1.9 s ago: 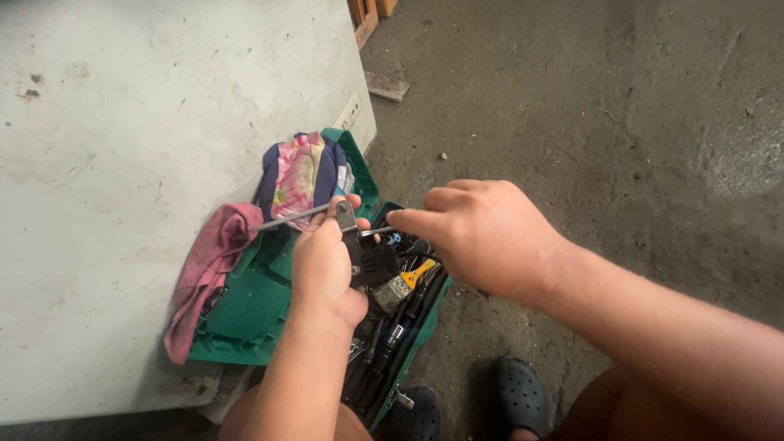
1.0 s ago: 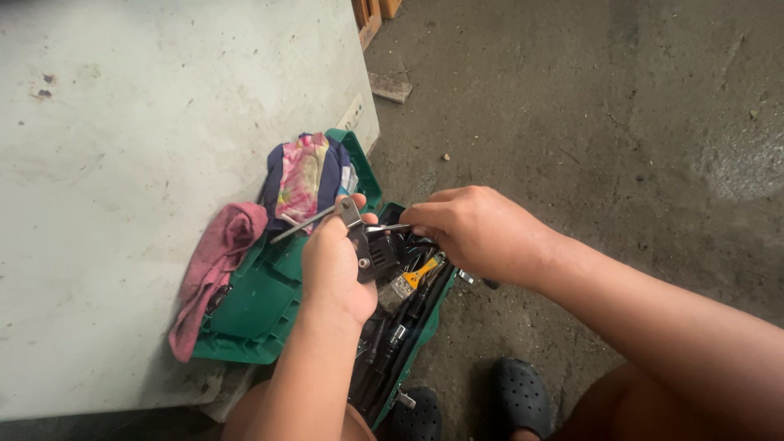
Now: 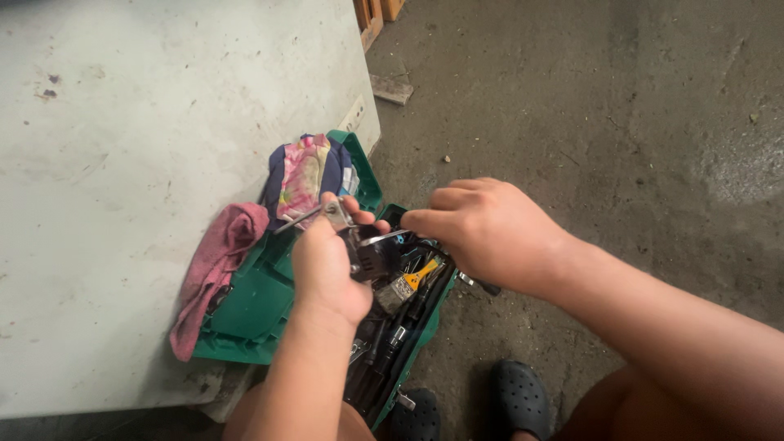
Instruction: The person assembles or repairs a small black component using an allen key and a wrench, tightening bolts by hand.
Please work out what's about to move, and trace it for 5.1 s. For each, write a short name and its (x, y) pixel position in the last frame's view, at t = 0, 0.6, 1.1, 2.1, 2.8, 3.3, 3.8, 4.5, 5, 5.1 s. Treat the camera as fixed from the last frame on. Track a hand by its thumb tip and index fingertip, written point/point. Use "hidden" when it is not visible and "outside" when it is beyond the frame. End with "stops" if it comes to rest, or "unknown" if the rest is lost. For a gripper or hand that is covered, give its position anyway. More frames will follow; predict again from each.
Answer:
small black component with metal bracket: (368, 250) (380, 256) (384, 259) (383, 256) (377, 240) (378, 244) (382, 238) (404, 244) (397, 255) (397, 255)
silver open-end wrench: (407, 230) (400, 235) (402, 238) (410, 229) (411, 214) (407, 213) (411, 206) (421, 215) (412, 227) (411, 226)
long silver allen key: (304, 218) (312, 219) (317, 215) (299, 211) (302, 218) (292, 211) (294, 220) (330, 310) (345, 347) (344, 352)
left hand: (327, 197)/(348, 204) (340, 202)/(368, 210) (344, 199)/(369, 207) (345, 198)/(372, 212) (329, 195)/(350, 204) (340, 194)/(363, 204) (335, 194)/(358, 195) (348, 269)/(342, 275) (351, 346)/(338, 336) (358, 322)/(343, 315)
right hand: (447, 236)/(410, 222) (438, 259)/(403, 222) (434, 255)/(428, 244) (430, 241)/(428, 235) (384, 273)/(431, 246) (377, 265)/(391, 230) (388, 259)/(402, 237) (412, 264)/(423, 227) (410, 269)/(412, 250) (406, 266)/(408, 251)

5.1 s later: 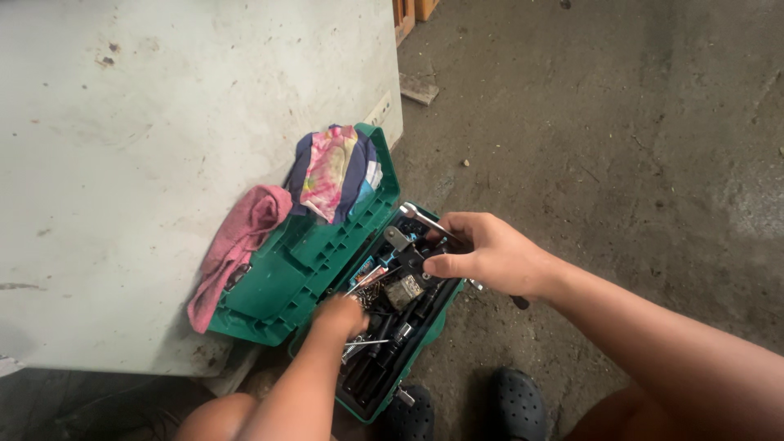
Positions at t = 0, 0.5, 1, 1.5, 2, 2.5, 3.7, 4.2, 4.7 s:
small black component with metal bracket: (419, 255) (430, 245) (438, 242) (434, 213) (495, 211) (509, 206) (554, 215) (532, 218) (532, 211)
silver open-end wrench: (436, 228) (446, 218) (448, 212) (547, 178) (533, 192) (552, 188) (586, 185) stops
left hand: (367, 319)/(352, 310) (398, 215)/(419, 224) (404, 213)/(426, 209) (390, 197)/(407, 192) (458, 185)/(471, 171) (475, 176)/(487, 170) (542, 191)/(548, 187) (517, 189)/(529, 194) (513, 184)/(531, 185)
right hand: (429, 267)/(429, 252) (443, 252)/(434, 244) (459, 222)/(443, 238) (498, 192)/(527, 188) (501, 236)/(492, 202) (518, 231)/(508, 212) (571, 178)/(550, 195) (546, 189)/(546, 192) (550, 181)/(539, 191)

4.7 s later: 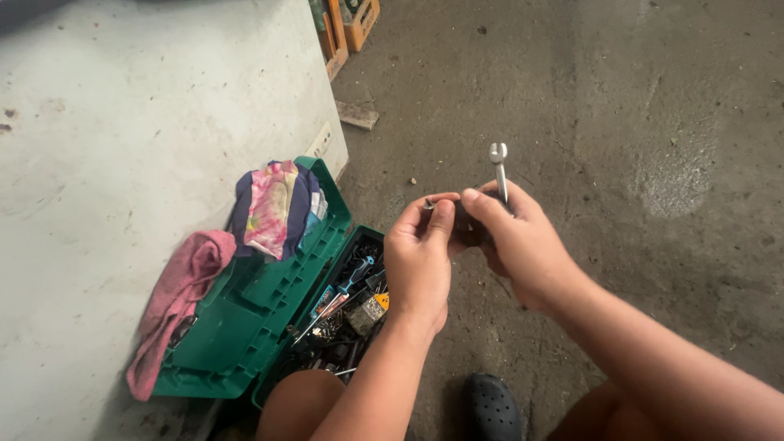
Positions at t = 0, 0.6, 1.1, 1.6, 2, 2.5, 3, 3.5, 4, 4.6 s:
small black component with metal bracket: (464, 225) (411, 204) (433, 226) (431, 242) (431, 251) (426, 249) (419, 251) (416, 259) (422, 266) (419, 268)
silver open-end wrench: (503, 197) (471, 234) (495, 242) (494, 248) (490, 252) (470, 256) (454, 259) (452, 257) (449, 255) (429, 261)
left hand: (443, 202)/(459, 202) (386, 194)/(390, 186) (419, 209)/(422, 202) (424, 216)/(427, 215) (426, 217)/(427, 219) (419, 216)/(417, 220) (411, 218)/(412, 222) (405, 219)/(400, 221) (420, 235)/(425, 240) (415, 239)/(414, 242)
right hand: (475, 196)/(470, 206) (477, 248)/(466, 227) (475, 251)/(462, 228) (483, 261)/(470, 241) (462, 262)/(463, 239) (448, 262)/(452, 249) (441, 266)/(448, 259) (435, 263)/(448, 256) (434, 262)/(447, 255) (424, 267)/(441, 264)

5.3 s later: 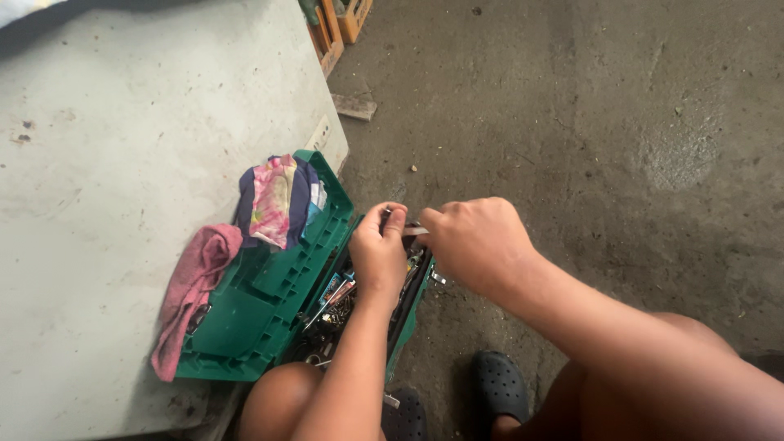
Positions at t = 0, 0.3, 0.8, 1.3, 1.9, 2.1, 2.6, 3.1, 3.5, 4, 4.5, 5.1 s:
small black component with metal bracket: (410, 241) (378, 222) (423, 213) (413, 215) (372, 198) (376, 199) (377, 201) (377, 204) (377, 205) (400, 212) (398, 215) (357, 203)
silver open-end wrench: (424, 230) (439, 206) (454, 168) (449, 158) (417, 228) (415, 230) (384, 235) (380, 231) (387, 249) (433, 218) (416, 219) (401, 231)
left hand: (401, 208)/(402, 210) (361, 194)/(368, 194) (387, 193)/(400, 195) (372, 195)/(385, 195) (335, 185)/(350, 183) (338, 187)/(355, 185) (334, 190)/(353, 187) (338, 191)/(355, 188) (341, 190)/(358, 189) (382, 196)/(394, 199) (378, 198)/(386, 200) (312, 195)/(327, 191)
right hand: (426, 246)/(445, 234) (456, 215)/(469, 217) (426, 183)/(437, 197) (446, 172)/(443, 193) (424, 240)/(409, 214) (425, 247)/(408, 215) (407, 278)/(390, 226) (400, 280)/(385, 230) (394, 294)/(379, 246) (448, 199)/(436, 202) (435, 221)/(422, 211) (420, 238)/(406, 221)

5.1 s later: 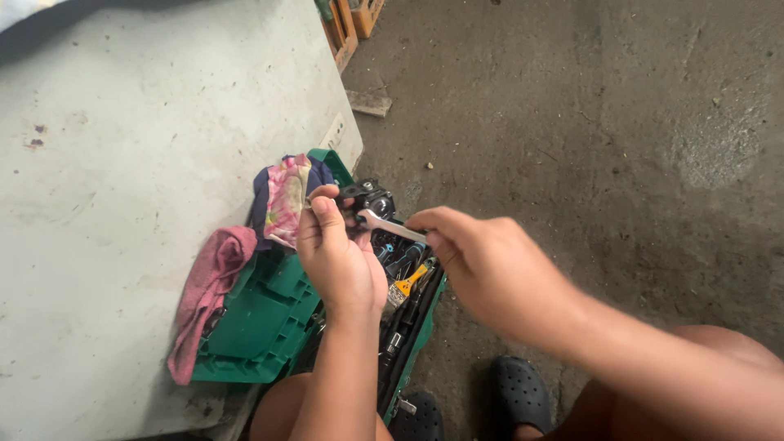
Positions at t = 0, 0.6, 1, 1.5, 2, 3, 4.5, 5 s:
small black component with metal bracket: (366, 206) (368, 207) (376, 212) (384, 219) (396, 229) (398, 239) (395, 247) (392, 252)
silver open-end wrench: (412, 235) (372, 251) (378, 245) (414, 253) (412, 240) (425, 243) (458, 233) (455, 238)
left hand: (320, 199)/(336, 194) (325, 201)/(344, 196) (343, 199)/(358, 198) (359, 203)/(371, 203) (374, 209)/(382, 211) (374, 204)/(390, 214) (387, 217)/(398, 223) (382, 215)/(386, 228)
right hand: (431, 242)/(417, 225) (391, 300)/(379, 238) (398, 296)/(387, 240) (410, 265)/(394, 232) (425, 257)/(437, 252) (418, 250)/(439, 244) (441, 251)/(444, 233) (447, 253)/(443, 240)

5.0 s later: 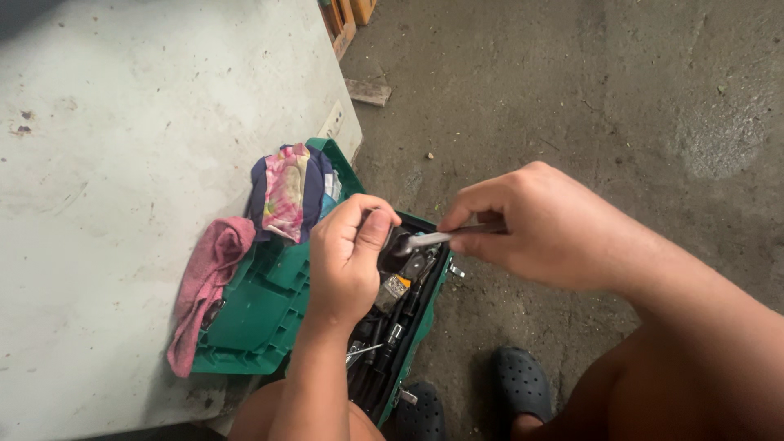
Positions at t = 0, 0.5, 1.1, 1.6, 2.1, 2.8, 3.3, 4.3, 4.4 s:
small black component with metal bracket: (394, 246) (409, 224) (422, 218) (393, 218) (387, 212) (391, 225) (389, 241) (380, 236) (381, 238)
silver open-end wrench: (459, 233) (440, 197) (443, 195) (443, 190) (412, 251) (417, 254) (408, 252) (437, 237) (418, 253)
left hand: (384, 208)/(388, 221) (358, 208)/(378, 202) (382, 204)/(394, 207) (343, 200)/(358, 199) (343, 201)/(351, 197) (355, 195)/(374, 195) (358, 203)/(381, 216) (335, 204)/(361, 212) (331, 205)/(359, 213)
right hand: (451, 248)/(447, 235) (430, 219)/(429, 196) (421, 231)/(412, 208) (450, 210)/(436, 178) (428, 271)/(407, 251) (417, 269)/(412, 251) (437, 284)/(436, 263) (449, 256)/(445, 238) (428, 272)/(430, 256)

